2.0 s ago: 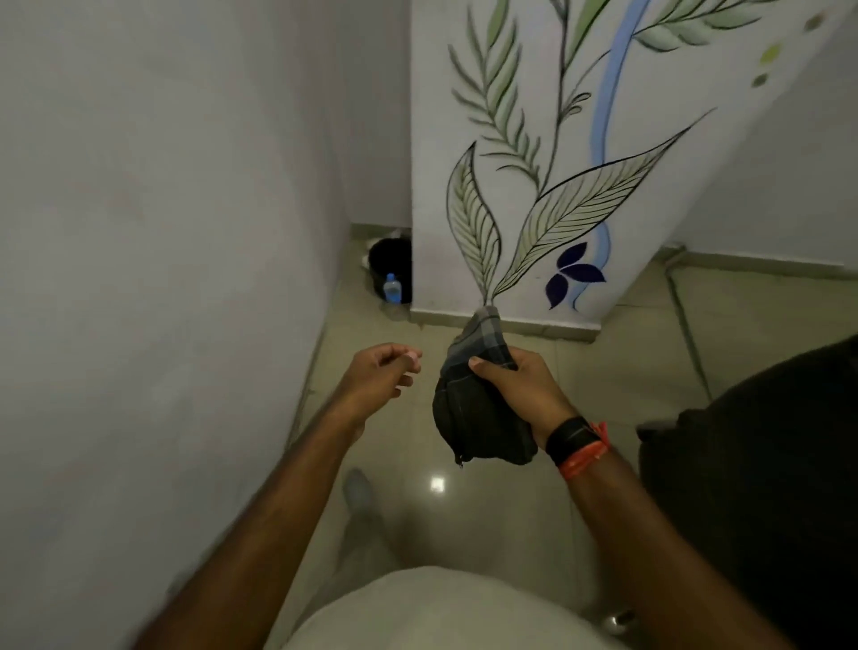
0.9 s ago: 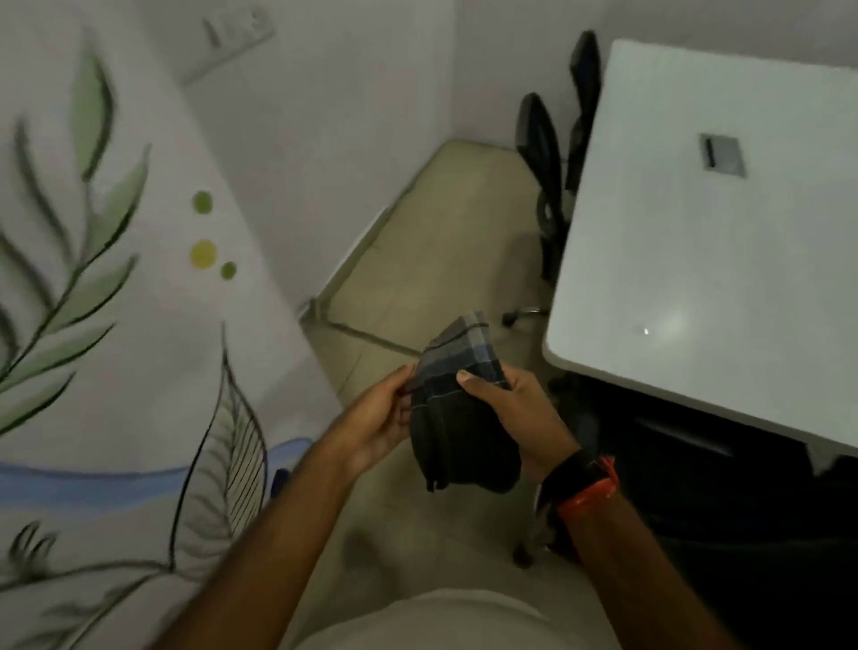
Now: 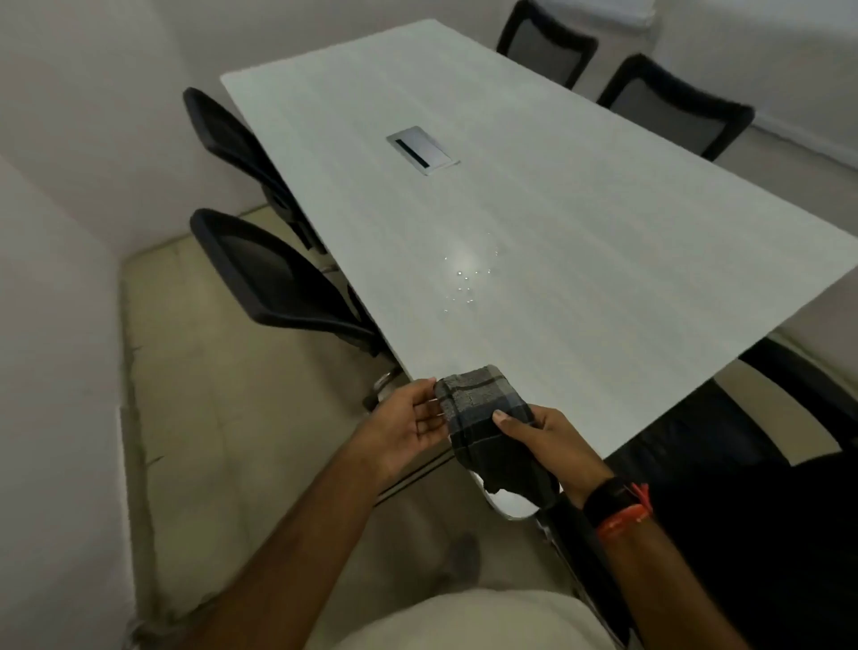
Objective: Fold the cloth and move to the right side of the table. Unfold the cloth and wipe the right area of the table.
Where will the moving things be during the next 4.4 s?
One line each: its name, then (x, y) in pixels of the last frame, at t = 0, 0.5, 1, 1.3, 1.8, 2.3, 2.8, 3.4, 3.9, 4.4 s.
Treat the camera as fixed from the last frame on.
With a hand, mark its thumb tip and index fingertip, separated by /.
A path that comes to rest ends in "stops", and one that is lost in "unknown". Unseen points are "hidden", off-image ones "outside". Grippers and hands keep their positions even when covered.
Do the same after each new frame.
dark plaid cloth: (491, 433) (506, 352) (502, 314) (496, 338) (609, 321) (539, 400) (564, 395) (560, 363) (555, 343) (572, 361)
left hand: (437, 382)/(453, 393) (475, 304)/(486, 316) (506, 284)/(516, 300) (518, 307)/(517, 323) (564, 275)/(564, 282) (493, 362)/(493, 367) (488, 347)/(497, 330) (482, 314)/(487, 292) stops
right hand: (496, 412)/(487, 418) (514, 330)/(513, 339) (528, 321)/(524, 327) (516, 336)/(511, 341) (634, 371)/(631, 364) (561, 412)/(553, 414) (548, 359)/(587, 362) (540, 337)/(575, 331) (533, 320)/(570, 314) (550, 339)/(587, 330)

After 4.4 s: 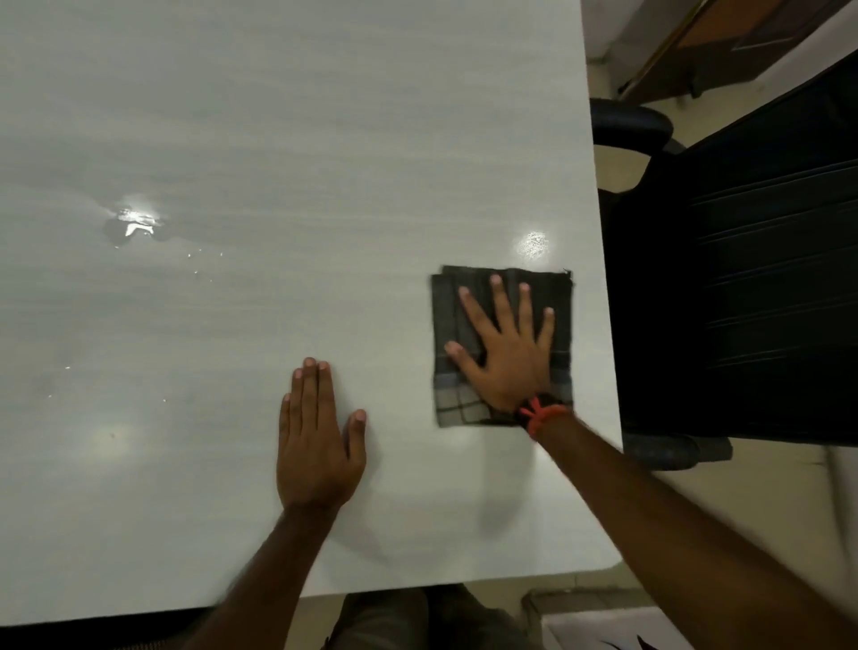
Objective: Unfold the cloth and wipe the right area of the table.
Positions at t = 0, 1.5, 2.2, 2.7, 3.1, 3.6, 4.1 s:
dark plaid cloth: (503, 347) (559, 442) (552, 511) (528, 504) (453, 524) (448, 462) (415, 295)
left hand: (356, 413)/(316, 368) (356, 412)/(316, 368) (349, 418)/(316, 370) (223, 459)/(180, 405) stops
right hand: (452, 343)/(472, 290) (507, 424)/(545, 380) (493, 507)/(524, 449) (474, 487)/(516, 440) (392, 519)/(433, 461) (394, 437)/(441, 392) (357, 269)/(406, 237)

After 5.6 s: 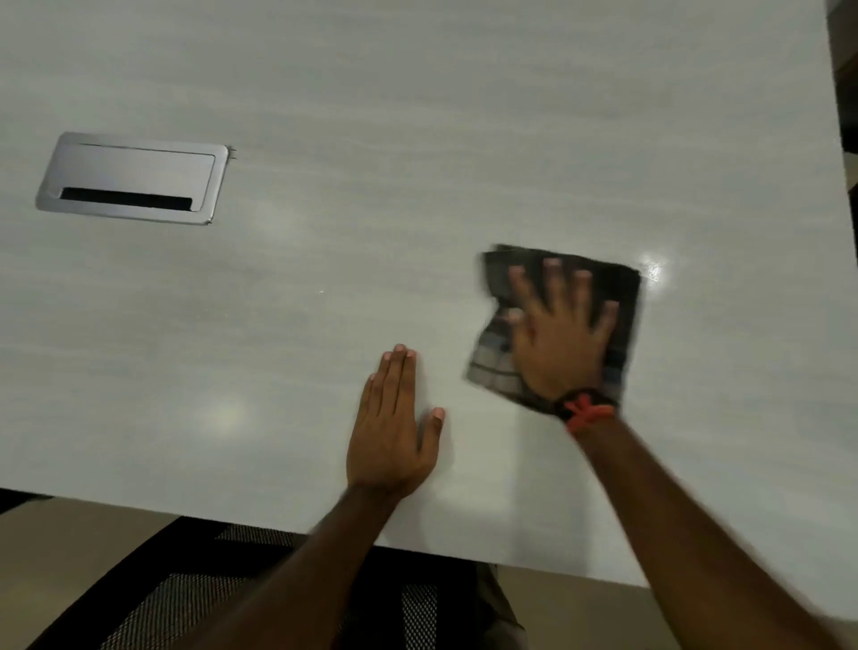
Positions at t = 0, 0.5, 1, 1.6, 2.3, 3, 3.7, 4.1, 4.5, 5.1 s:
dark plaid cloth: (556, 331) (559, 404) (547, 420) (465, 463) (479, 404) (387, 415) (340, 297) (334, 282) (304, 268) (280, 245)
left hand: (435, 409)/(406, 357) (340, 422)/(344, 378) (340, 422)/(341, 376) (341, 424)/(340, 375) (269, 410)/(260, 355) (180, 400)/(153, 339) (174, 392)/(152, 337) stops
right hand: (513, 317)/(522, 277) (521, 373)/(543, 334) (508, 383)/(547, 352) (421, 448)/(436, 395) (426, 374)/(471, 336) (349, 394)/(375, 348) (300, 285)/(315, 245) (294, 268)/(311, 228) (259, 256)/(275, 214) (233, 230)/(249, 191)

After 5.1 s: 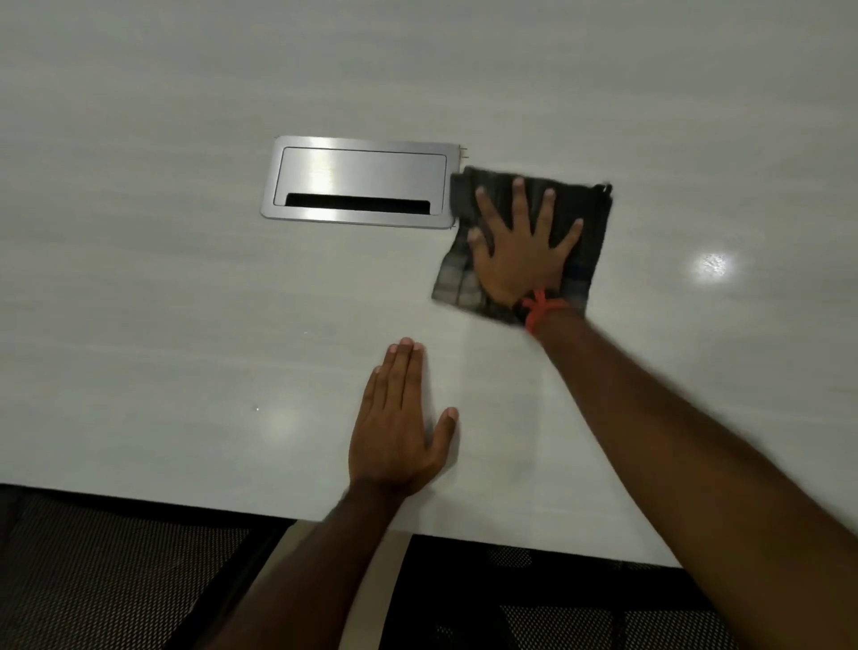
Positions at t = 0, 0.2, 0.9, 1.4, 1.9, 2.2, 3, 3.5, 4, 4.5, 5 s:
dark plaid cloth: (523, 248) (506, 244) (549, 244) (514, 298) (481, 386) (546, 363) (590, 474) (565, 464) (417, 405) (315, 386) (337, 351)
left hand: (450, 407)/(411, 348) (451, 406)/(411, 348) (451, 408)/(412, 349) (443, 407)/(414, 349) (349, 382)/(331, 335) (351, 387)/(333, 337) (351, 385)/(333, 335) (352, 386)/(333, 335) (236, 376)/(223, 325) (201, 377)/(178, 316) (200, 370)/(176, 313)
right hand: (475, 233)/(487, 191) (462, 232)/(472, 191) (501, 234)/(513, 194) (469, 293)/(472, 250) (441, 367)/(457, 322) (510, 326)/(552, 301) (546, 437)/(585, 404) (525, 429)/(565, 395) (373, 378)/(402, 337) (280, 369)/(295, 323) (300, 341)/(319, 297)

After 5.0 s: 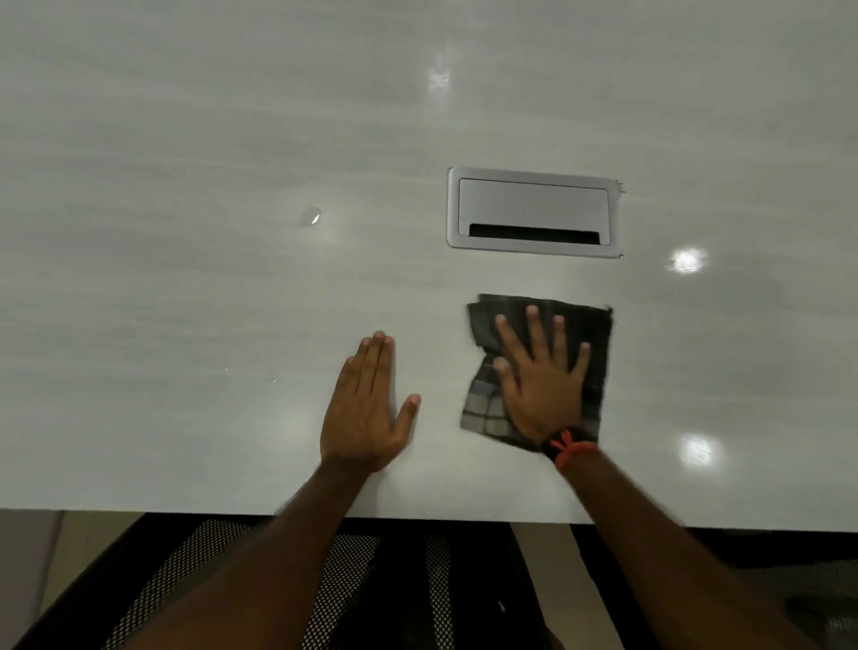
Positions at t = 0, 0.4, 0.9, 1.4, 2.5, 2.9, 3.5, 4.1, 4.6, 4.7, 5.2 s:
dark plaid cloth: (538, 373) (532, 356) (540, 335) (548, 313) (510, 439) (508, 450) (427, 341) (375, 236) (345, 277) (383, 254) (379, 254)
left hand: (411, 395)/(382, 342) (410, 395)/(381, 342) (410, 396)/(382, 343) (409, 395)/(384, 344) (400, 390)/(383, 343) (384, 389)/(373, 344) (252, 362)/(221, 317) stops
right hand: (500, 364)/(507, 323) (492, 350)/(498, 308) (499, 319)/(514, 282) (507, 297)/(524, 261) (471, 443)/(468, 395) (466, 458)/(458, 410) (390, 320)/(406, 282) (336, 228)/(344, 191) (310, 284)/(298, 244) (347, 255)/(344, 215) (336, 249)/(341, 209)

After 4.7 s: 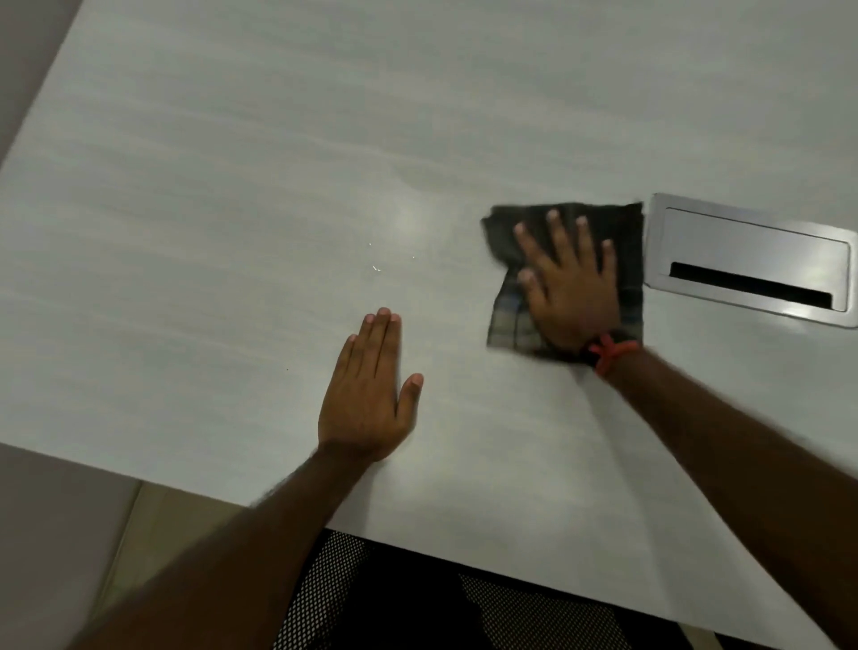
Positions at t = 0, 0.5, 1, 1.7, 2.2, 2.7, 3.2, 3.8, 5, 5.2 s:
dark plaid cloth: (567, 281) (562, 281) (587, 280) (541, 448) (542, 493) (482, 440) (423, 382) (366, 316) (377, 188) (390, 232)
left hand: (410, 374)/(388, 321) (411, 374)/(388, 321) (407, 375)/(388, 323) (402, 372)/(388, 324) (380, 379)/(371, 328) (263, 363)/(238, 308) stops
right hand: (526, 277)/(527, 231) (515, 268)/(525, 224) (542, 263)/(559, 223) (494, 447)/(496, 392) (492, 473)/(517, 421) (426, 416)/(466, 368) (374, 353)/(425, 320) (327, 295)/(350, 256) (332, 175)/(348, 137) (352, 219)/(361, 178)

